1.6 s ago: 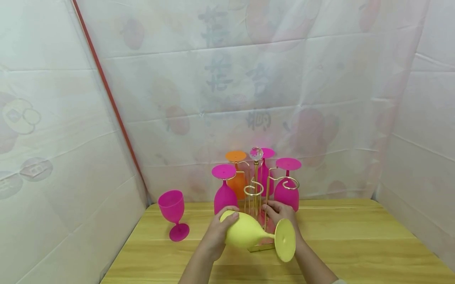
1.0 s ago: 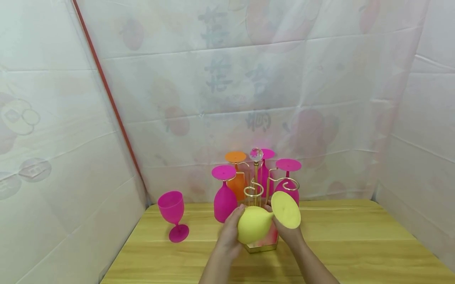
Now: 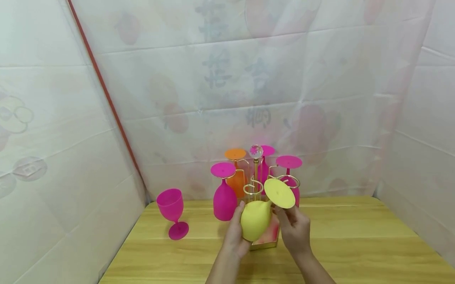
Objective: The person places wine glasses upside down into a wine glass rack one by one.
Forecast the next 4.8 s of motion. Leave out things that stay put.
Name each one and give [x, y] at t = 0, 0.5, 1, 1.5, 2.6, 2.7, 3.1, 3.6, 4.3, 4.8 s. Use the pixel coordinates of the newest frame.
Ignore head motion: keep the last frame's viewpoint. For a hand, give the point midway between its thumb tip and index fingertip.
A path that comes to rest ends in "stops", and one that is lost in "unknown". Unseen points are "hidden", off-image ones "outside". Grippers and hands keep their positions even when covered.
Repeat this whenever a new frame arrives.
yellow plastic wine glass: [262, 215] [265, 216] [270, 217] [274, 218] [274, 209] [274, 208] [276, 205] [279, 204] [285, 204] [285, 206]
left hand: [251, 205] [256, 207] [263, 211] [270, 216] [280, 217] [280, 216] [282, 213] [287, 211] [293, 212] [293, 216]
right hand: [280, 208] [276, 206] [279, 203] [279, 202] [281, 195] [281, 194] [283, 191] [286, 191] [293, 191] [292, 195]

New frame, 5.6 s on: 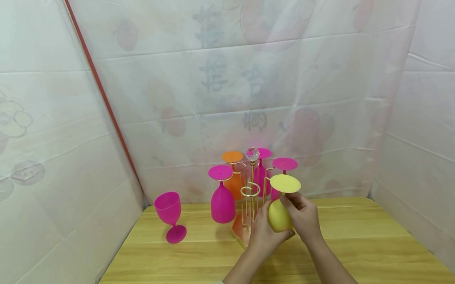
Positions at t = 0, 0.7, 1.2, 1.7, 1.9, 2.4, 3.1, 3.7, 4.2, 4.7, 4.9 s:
left hand: [288, 217] [287, 218] [288, 218] [288, 219] [288, 219] [288, 220] [285, 221] [279, 225] [256, 245] [219, 229] [207, 221]

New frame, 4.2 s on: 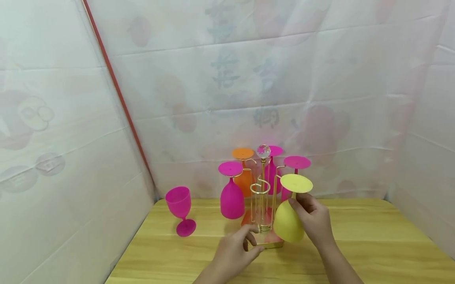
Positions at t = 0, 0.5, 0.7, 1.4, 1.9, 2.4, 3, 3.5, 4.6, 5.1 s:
pink plastic wine glass: [181, 210] [181, 210] [181, 210] [181, 210] [181, 210] [184, 213] [184, 213] [185, 214] [206, 229] [221, 229]
left hand: [265, 244] [228, 225] [216, 217] [199, 191] [198, 190] [196, 199] [193, 200] [193, 201] [208, 214] [213, 211]

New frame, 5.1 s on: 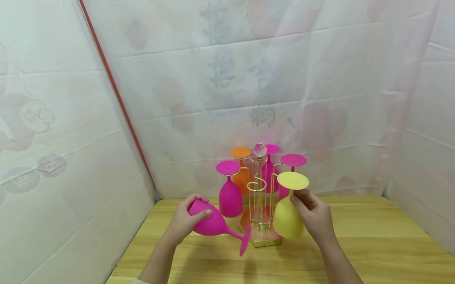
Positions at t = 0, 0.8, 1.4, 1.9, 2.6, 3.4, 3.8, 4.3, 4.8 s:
pink plastic wine glass: [216, 225] [231, 219] [242, 218] [252, 221] [258, 222] [269, 225] [265, 226] [259, 225] [255, 223]
left hand: [211, 209] [218, 205] [225, 205] [234, 208] [242, 209] [260, 221] [264, 224] [269, 227] [265, 222]
right hand: [297, 196] [330, 194] [300, 208] [270, 216] [270, 216] [278, 210] [271, 214] [265, 217] [264, 218]

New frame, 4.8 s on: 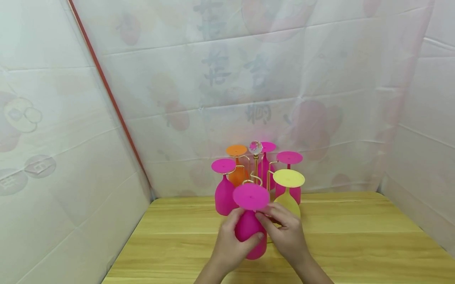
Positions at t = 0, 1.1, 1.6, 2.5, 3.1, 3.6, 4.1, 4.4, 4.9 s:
pink plastic wine glass: [250, 222] [236, 212] [239, 210] [247, 203] [250, 204] [252, 205] [250, 207] stops
left hand: [260, 221] [243, 208] [242, 207] [249, 201] [253, 203] [256, 205] [255, 208] stops
right hand: [260, 217] [242, 223] [245, 219] [251, 213] stops

